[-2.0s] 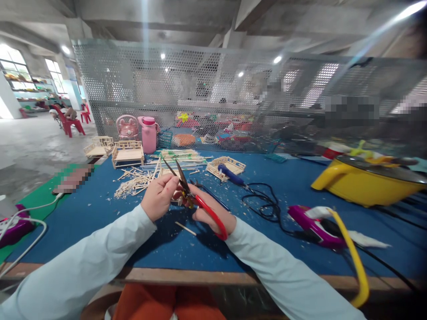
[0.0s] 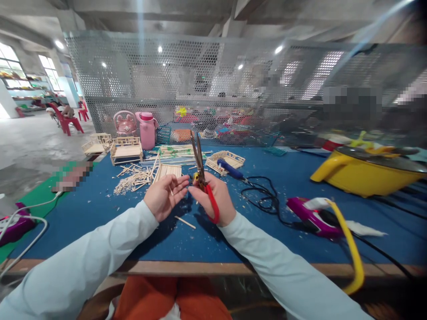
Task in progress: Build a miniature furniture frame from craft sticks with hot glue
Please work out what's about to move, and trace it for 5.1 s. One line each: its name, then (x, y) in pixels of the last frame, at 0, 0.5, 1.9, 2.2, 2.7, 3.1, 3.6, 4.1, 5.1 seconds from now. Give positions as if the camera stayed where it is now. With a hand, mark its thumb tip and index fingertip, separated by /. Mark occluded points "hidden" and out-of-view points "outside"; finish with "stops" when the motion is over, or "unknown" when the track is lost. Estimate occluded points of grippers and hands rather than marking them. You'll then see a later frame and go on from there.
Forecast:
red and yellow handled scissors: (202, 179) (190, 183) (196, 183) (198, 185) (204, 181) (200, 181) (205, 181) (203, 181) (215, 172)
left hand: (177, 176)/(176, 178) (179, 175)/(185, 175) (193, 183)/(190, 190) (192, 185)/(190, 190) (189, 179)/(187, 184) (188, 180)/(187, 181) (183, 171)/(190, 181) (184, 173)/(189, 184) (188, 179)/(191, 180)
right hand: (190, 187)/(193, 188) (180, 195)/(185, 189) (182, 196)/(189, 185) (181, 196)/(190, 187) (186, 188)/(195, 182) (179, 192)/(191, 185) (184, 192)/(194, 187) (184, 194)/(195, 187) (194, 183)/(201, 181)

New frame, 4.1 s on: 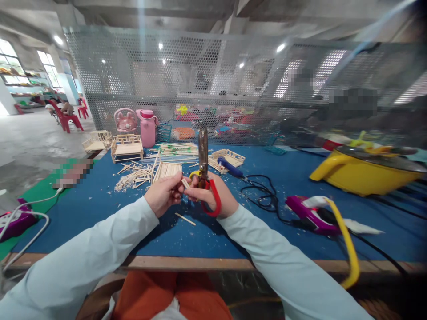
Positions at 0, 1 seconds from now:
red and yellow handled scissors: (204, 178) (215, 170)
right hand: (184, 191)/(195, 184) (194, 180)/(201, 178)

